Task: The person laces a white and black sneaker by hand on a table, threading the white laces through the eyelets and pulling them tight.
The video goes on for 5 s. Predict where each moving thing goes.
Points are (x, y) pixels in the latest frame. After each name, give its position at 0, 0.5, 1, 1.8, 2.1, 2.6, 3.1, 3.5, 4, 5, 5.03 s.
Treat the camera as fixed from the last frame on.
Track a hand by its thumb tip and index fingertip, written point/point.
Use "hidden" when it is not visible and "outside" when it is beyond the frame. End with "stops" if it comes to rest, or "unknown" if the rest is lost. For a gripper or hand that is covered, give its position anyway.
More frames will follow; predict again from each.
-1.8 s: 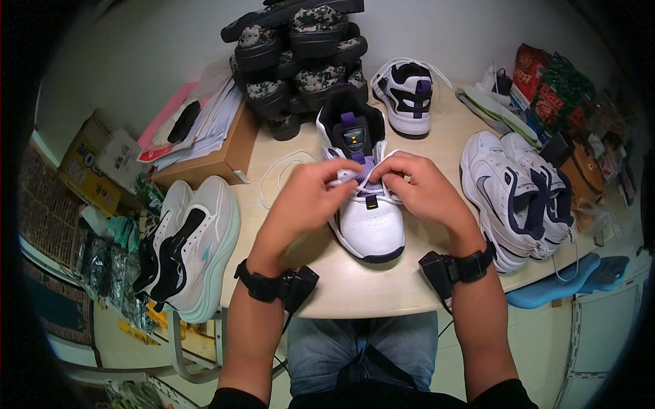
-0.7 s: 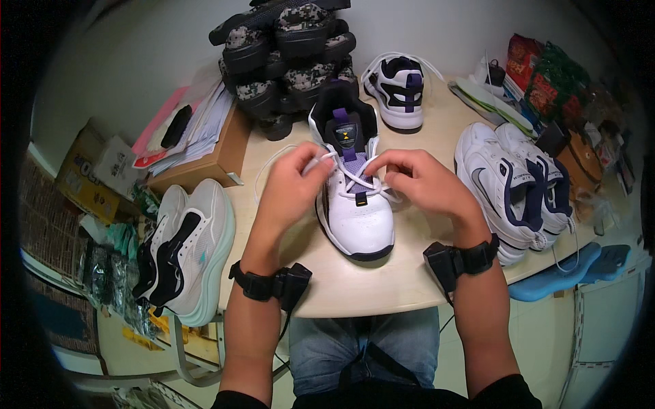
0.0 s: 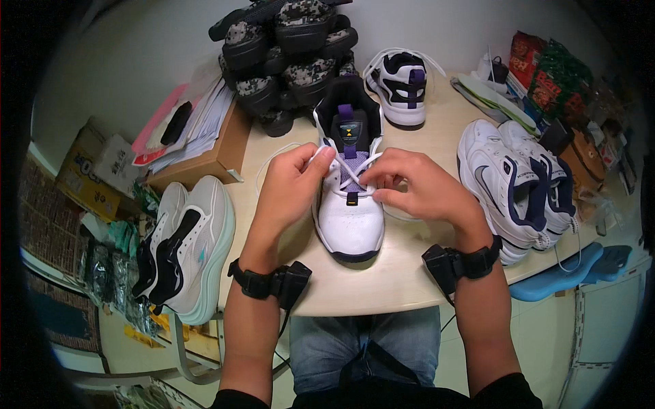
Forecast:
white shoelace: (352, 178) (351, 176) (347, 176) (359, 169) (356, 188) (351, 187) (355, 194) (351, 193) (345, 189) (344, 181) (347, 180)
left hand: (329, 148)/(325, 169) (305, 134)/(306, 161) (304, 131)/(307, 149) (276, 127)/(280, 133) (287, 132)/(292, 139) (334, 157)/(341, 152) (359, 175)/(359, 172) (328, 173)/(324, 173) (339, 175)/(330, 174) (348, 162)/(327, 192) (345, 159)/(326, 190)
right hand: (379, 190)/(369, 179) (378, 191)/(369, 179) (365, 190)/(367, 187) (406, 164)/(402, 164) (404, 172)/(404, 195) (377, 171)/(374, 169) (366, 168)/(366, 165) (363, 170)/(359, 168) (361, 175)/(352, 167) (358, 165)/(361, 161) (362, 159)/(364, 156)

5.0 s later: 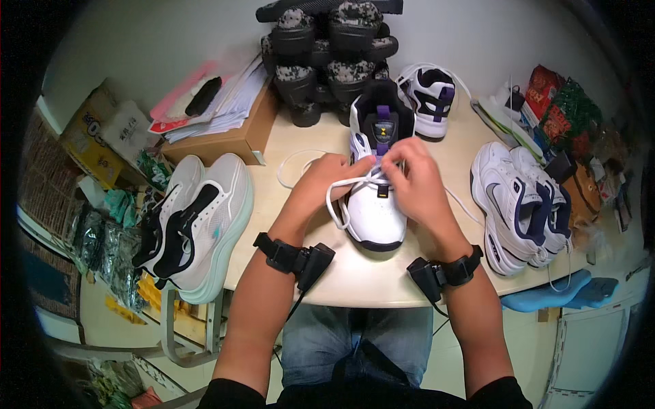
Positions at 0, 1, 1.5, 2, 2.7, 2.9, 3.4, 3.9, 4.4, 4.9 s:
left hand: (368, 159)/(343, 187) (374, 162)/(344, 176) (373, 163)/(341, 175) (373, 160)/(344, 176) (372, 156)/(346, 173) (371, 158)/(344, 174) (368, 158)/(343, 175) (364, 158)/(344, 173) (362, 161)/(342, 174) (351, 186)/(370, 168)
right hand: (386, 161)/(388, 158) (405, 164)/(399, 141) (438, 138)/(436, 130) (386, 163)/(392, 159) (392, 151)/(394, 146) (472, 113)/(467, 111) (405, 139)/(406, 139) (381, 165)/(383, 158) (419, 149)/(417, 133) (386, 170)/(387, 166)

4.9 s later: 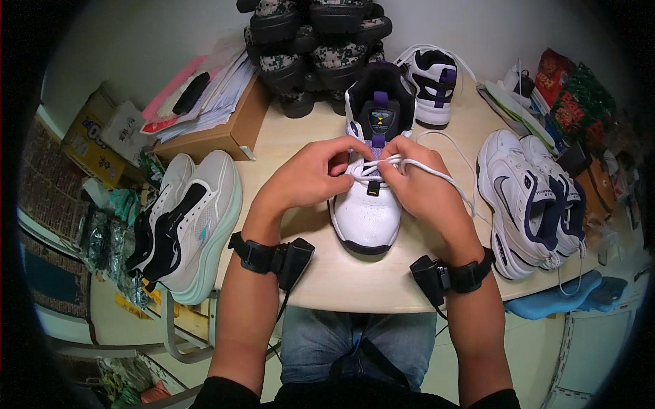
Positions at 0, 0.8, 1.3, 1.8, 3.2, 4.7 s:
left hand: (346, 179)/(367, 160) (356, 163)/(356, 158) (351, 158)/(348, 159) (353, 159)/(353, 164) (360, 164)/(360, 156) (347, 158)/(350, 156)
right hand: (383, 162)/(386, 156) (376, 167)/(374, 159) (372, 160)/(376, 157) (374, 158)/(377, 157) (395, 145)/(398, 153) (389, 156)/(395, 153)

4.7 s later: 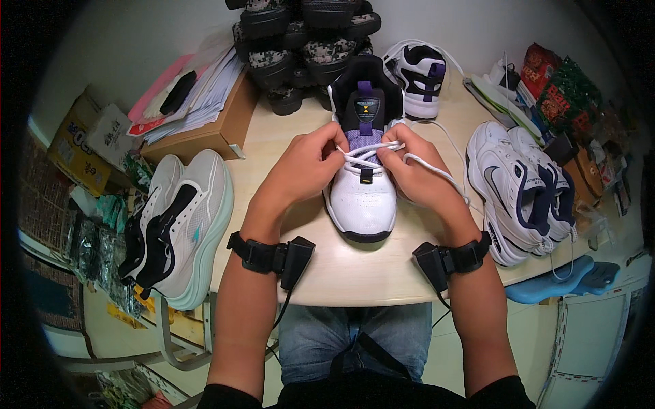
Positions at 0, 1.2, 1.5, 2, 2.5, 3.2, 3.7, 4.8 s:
white shoelace: (364, 154) (378, 156) (370, 155) (369, 155) (371, 153) (372, 158) (368, 150) (373, 153)
left hand: (338, 153)/(341, 151) (356, 167)/(345, 162) (354, 166)/(346, 161) (350, 171)/(341, 160) (357, 162)/(361, 147) (252, 98)/(262, 120) (267, 106)/(253, 87) (370, 159)/(372, 140)
right hand: (380, 150)/(386, 147) (370, 159)/(379, 155) (376, 156)/(382, 154) (386, 158)/(388, 148) (395, 140)/(391, 137) (434, 111)/(424, 113) (426, 128)/(415, 146) (394, 139)/(383, 140)

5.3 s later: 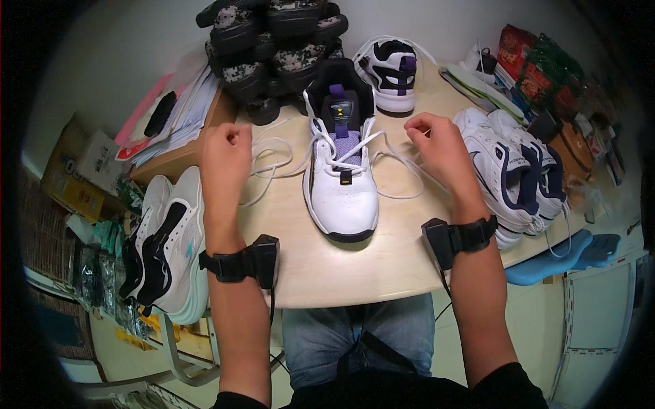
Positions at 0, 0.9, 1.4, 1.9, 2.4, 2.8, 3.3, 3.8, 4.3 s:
white shoelace: (345, 156) (347, 150) (363, 151) (369, 154) (365, 172) (364, 159) (361, 161) stops
left hand: (248, 125)/(240, 134) (296, 124)/(305, 139) (351, 153)/(360, 164) (354, 158)/(358, 141) (354, 161)/(361, 150) (348, 155)/(354, 142) (349, 151)/(347, 143) (352, 158)/(352, 147) (355, 158)/(352, 150)
right hand: (413, 131)/(411, 130) (394, 120)/(391, 113) (378, 144)/(364, 151) (435, 93)/(425, 67) (430, 102)/(421, 86) (390, 144)/(388, 141) (368, 148)/(369, 145) (377, 153)/(378, 151) (373, 157)/(373, 149)

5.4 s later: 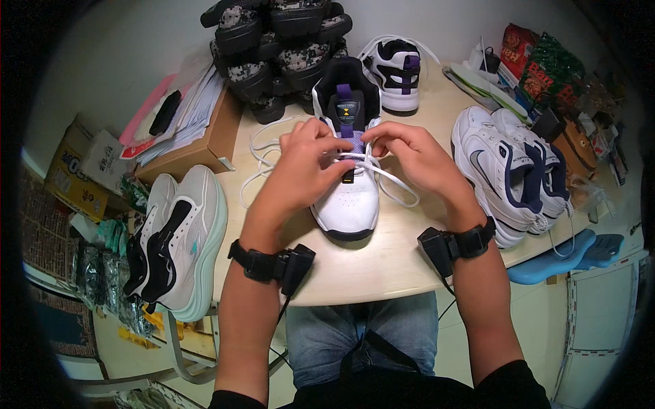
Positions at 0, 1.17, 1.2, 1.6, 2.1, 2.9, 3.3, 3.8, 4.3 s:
white shoelace: (360, 160) (361, 158) (362, 158) (368, 162) (363, 163) (356, 151) (360, 155) (349, 157) (337, 157)
left hand: (341, 156)/(341, 142) (349, 160)/(353, 143) (350, 159)/(354, 143) (358, 160)/(358, 149) (355, 149)/(351, 146) (287, 121)/(289, 130) (347, 142)/(350, 134) (334, 133)/(335, 129) (309, 124)/(325, 120)
right hand: (391, 142)/(365, 139) (376, 156)/(366, 141) (376, 156)/(367, 140) (377, 157)/(379, 150) (373, 154)/(377, 154) (385, 145)/(366, 145) (380, 146)/(368, 146) (371, 155)/(369, 152) (356, 141)/(358, 138)

